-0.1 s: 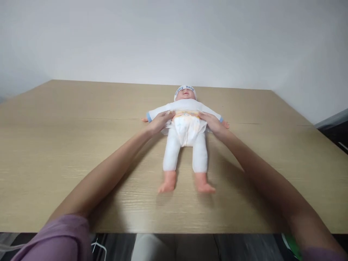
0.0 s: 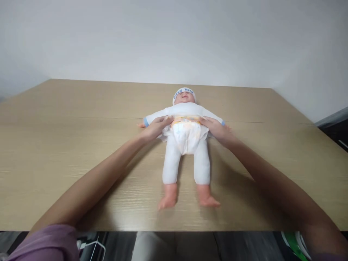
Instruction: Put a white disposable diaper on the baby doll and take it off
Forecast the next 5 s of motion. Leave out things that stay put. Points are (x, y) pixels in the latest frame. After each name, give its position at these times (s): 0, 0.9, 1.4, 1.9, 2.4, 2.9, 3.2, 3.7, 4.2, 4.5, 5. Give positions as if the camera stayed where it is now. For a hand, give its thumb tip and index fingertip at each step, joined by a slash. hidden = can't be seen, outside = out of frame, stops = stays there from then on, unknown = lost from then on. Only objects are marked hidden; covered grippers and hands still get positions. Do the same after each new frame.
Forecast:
white disposable diaper: (187, 135) (187, 139) (188, 140) (188, 139) (186, 143) (186, 144) (185, 140) (186, 139) stops
left hand: (176, 116)/(173, 125) (209, 134)/(202, 124) (207, 136)/(203, 124) (183, 130)/(182, 118) (160, 138)/(153, 141) (177, 119)/(174, 131) (174, 122)/(170, 120) (171, 125)/(166, 122) (186, 167)/(181, 162) (188, 156)/(176, 160) (185, 156)/(181, 156)
right hand: (197, 116)/(197, 123) (213, 137)/(220, 138) (207, 122)/(212, 129) (204, 135)/(195, 126) (170, 133)/(171, 132) (171, 128)/(169, 119) (177, 122)/(171, 117) (187, 123)/(178, 112) (199, 165)/(200, 165) (194, 162)/(196, 162) (193, 164)/(192, 157)

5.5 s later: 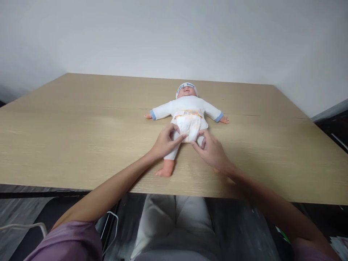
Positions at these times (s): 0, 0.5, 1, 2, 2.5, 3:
baby doll in white outfit: (188, 107) (188, 107) (188, 107) (194, 115) outside outside
white disposable diaper: (189, 126) (189, 127) (189, 127) (197, 138) outside outside
left hand: (186, 135)/(179, 134) (185, 134)/(178, 137) (182, 132)/(177, 133) (175, 124)/(165, 120) outside outside
right hand: (193, 142)/(197, 138) (196, 138)/(197, 140) (198, 137)/(200, 136) (214, 115)/(216, 112) (220, 231)/(211, 214) (207, 255)/(204, 254)

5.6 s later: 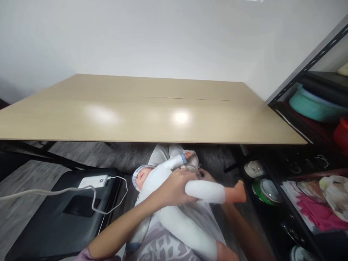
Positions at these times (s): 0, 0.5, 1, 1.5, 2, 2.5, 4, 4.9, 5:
baby doll in white outfit: (166, 187) (166, 190) (164, 192) (178, 183) (188, 137) (183, 116) (179, 92) stops
white disposable diaper: hidden (177, 157) (177, 157) (177, 157) (177, 157) (177, 157) (175, 143) (192, 178) (190, 160)
left hand: (201, 200)/(198, 189) (200, 211)/(205, 196) (168, 219)/(173, 203) (149, 188)/(145, 175) (166, 132)/(162, 126) (164, 112)/(159, 110) (177, 168)/(171, 174) (189, 172)/(188, 164) (188, 160)/(186, 154)

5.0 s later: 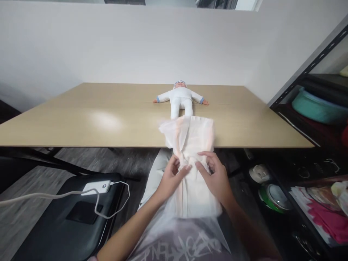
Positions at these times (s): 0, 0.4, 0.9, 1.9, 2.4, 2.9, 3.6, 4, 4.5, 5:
baby doll in white outfit: (181, 97) (181, 97) (181, 97) (178, 92) (185, 83) (179, 90) (177, 94) stops
white disposable diaper: (192, 165) (185, 157) (181, 147) (182, 145) (180, 125) (178, 115) (177, 114) (177, 114) (178, 114) (179, 101)
left hand: (191, 165)/(188, 158) (181, 153)/(179, 154) (164, 142)/(168, 139) (184, 101)/(190, 97) (179, 72)/(184, 80) (182, 92)/(184, 85) (165, 122)/(171, 113) (163, 119)/(172, 116) (172, 119)/(173, 116) (174, 88)/(174, 93)
right hand: (197, 162)/(199, 157) (192, 150)/(193, 145) (175, 148)/(174, 132) (177, 140)/(174, 128) (173, 110)/(175, 105) (182, 103)/(186, 94) (195, 117)/(189, 118) (195, 113)/(189, 115) (190, 117)/(185, 116) (186, 93)/(186, 96)

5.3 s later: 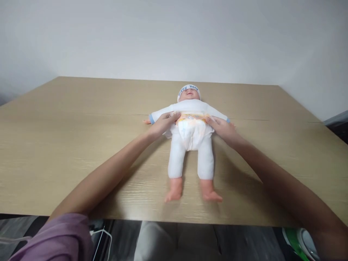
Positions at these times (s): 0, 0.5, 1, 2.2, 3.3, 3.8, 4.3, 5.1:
left hand: (183, 112)/(179, 121) (213, 123)/(209, 120) (212, 131)/(207, 122) (203, 127)/(203, 109) (165, 116)/(158, 127) (181, 112)/(176, 117) (184, 147)/(182, 151) (187, 150)/(185, 150)
right hand: (204, 117)/(202, 122) (218, 132)/(221, 132) (215, 134)/(222, 137) (206, 130)/(203, 122) (177, 127)/(176, 118) (183, 117)/(179, 112) (196, 141)/(192, 136) (193, 158)/(193, 152)

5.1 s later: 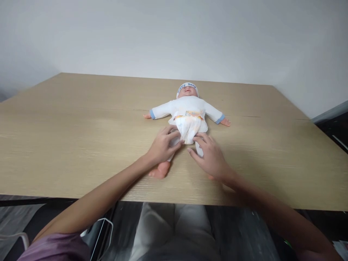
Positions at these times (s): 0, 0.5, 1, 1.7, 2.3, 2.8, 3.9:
baby doll in white outfit: (188, 108) (188, 108) (188, 108) (188, 108) (191, 112) outside outside
white disposable diaper: (188, 128) (187, 127) (188, 129) (189, 129) (199, 135) outside outside
left hand: (184, 141)/(182, 141) (183, 138)/(174, 134) (185, 137)/(182, 139) (169, 125)/(166, 120) (172, 119)/(162, 118) outside outside
right hand: (190, 149)/(190, 143) (193, 142)/(199, 135) (193, 142)/(196, 142) (215, 126)/(217, 119) (210, 114)/(211, 115) (219, 260)/(207, 235) (209, 249)/(208, 247)

